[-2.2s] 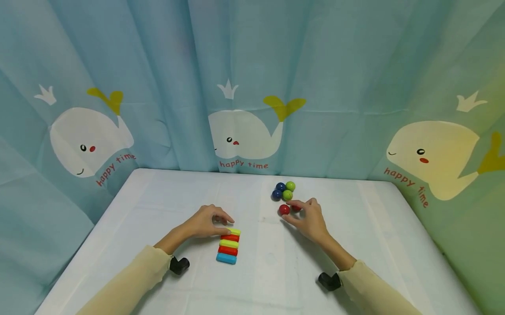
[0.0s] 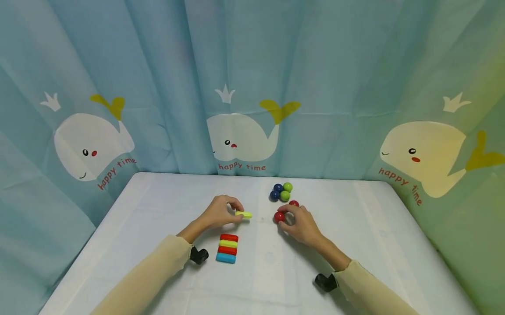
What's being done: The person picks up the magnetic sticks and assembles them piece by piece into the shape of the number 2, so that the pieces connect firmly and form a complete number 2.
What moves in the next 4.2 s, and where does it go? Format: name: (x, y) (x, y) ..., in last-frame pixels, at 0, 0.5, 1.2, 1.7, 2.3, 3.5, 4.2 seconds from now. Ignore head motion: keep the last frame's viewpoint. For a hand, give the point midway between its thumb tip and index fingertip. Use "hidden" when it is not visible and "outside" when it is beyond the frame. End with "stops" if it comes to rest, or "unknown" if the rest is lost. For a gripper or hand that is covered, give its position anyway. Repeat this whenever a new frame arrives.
yellow magnetic stick: (244, 214) (257, 213) (268, 216) (267, 216) (274, 218) (287, 223) (287, 222)
red magnetic ball: (279, 217) (279, 217) (280, 217) (281, 217) (285, 218) (301, 222) (302, 223)
left hand: (253, 215) (266, 214) (276, 216) (277, 217) (281, 214) (307, 207) (306, 204)
right hand: (289, 218) (288, 218) (288, 218) (289, 218) (295, 219) (311, 224) (310, 224)

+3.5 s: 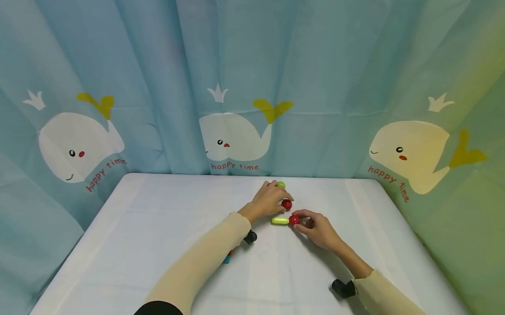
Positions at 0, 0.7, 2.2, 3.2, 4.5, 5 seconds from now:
yellow magnetic stick: (280, 221) (281, 221) (277, 219) (261, 215) (239, 199) (239, 199)
red magnetic ball: (294, 220) (295, 221) (291, 219) (274, 215) (251, 199) (252, 199)
red magnetic ball: (286, 205) (287, 200) (262, 217) (247, 214) (226, 198) (226, 197)
left hand: (300, 206) (299, 202) (273, 217) (259, 214) (237, 196) (237, 196)
right hand: (303, 222) (303, 222) (300, 220) (284, 216) (262, 198) (261, 197)

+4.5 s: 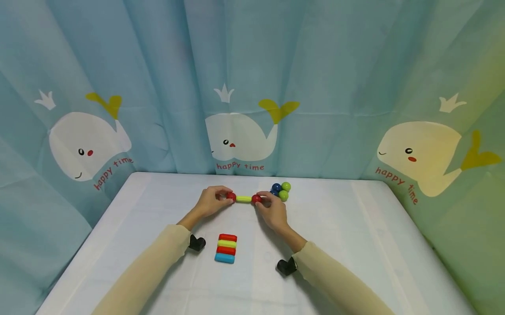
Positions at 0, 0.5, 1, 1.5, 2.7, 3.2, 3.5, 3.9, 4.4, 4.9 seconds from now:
red magnetic stick: (228, 237) (228, 237) (228, 237) (228, 237) (227, 237) (232, 235) (241, 231) (253, 225) (261, 214) (256, 210)
right hand: (267, 199) (267, 197) (267, 199) (254, 213) (235, 237) (239, 235) (249, 228) (260, 222) (269, 211) (265, 206)

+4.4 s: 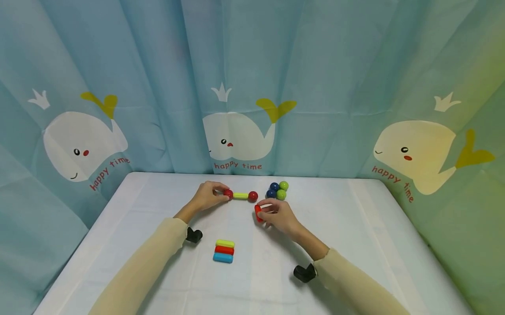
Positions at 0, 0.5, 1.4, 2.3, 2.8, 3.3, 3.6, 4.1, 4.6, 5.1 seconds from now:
right hand: (267, 211) (263, 205) (261, 203) (261, 203) (260, 204) (265, 208) (279, 210) (297, 204) (296, 194) (292, 195)

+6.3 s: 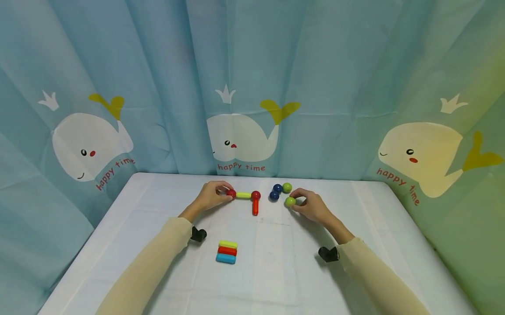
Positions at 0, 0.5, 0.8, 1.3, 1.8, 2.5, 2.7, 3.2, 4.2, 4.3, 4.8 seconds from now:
green magnetic ball: (290, 202) (289, 207) (285, 213) (271, 221) (262, 221) stops
left hand: (242, 194) (242, 194) (242, 194) (242, 194) (242, 194) (242, 194) (242, 194) (245, 190) (267, 210) stops
right hand: (300, 202) (299, 208) (295, 213) (283, 222) (273, 221) stops

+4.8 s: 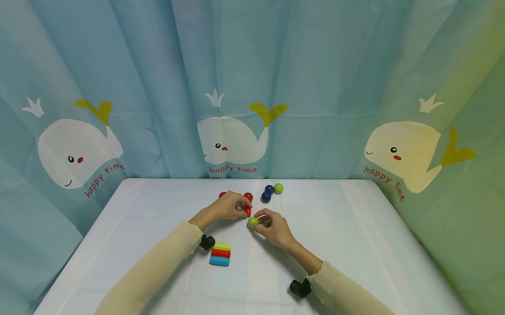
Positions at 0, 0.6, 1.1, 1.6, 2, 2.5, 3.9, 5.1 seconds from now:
yellow magnetic stick: (222, 247) (222, 247) (222, 247) (222, 247) (222, 247) (222, 247) (222, 247) (225, 221)
left hand: (259, 212) (259, 210) (259, 209) (260, 209) (259, 208) (255, 207) (233, 243) (233, 223)

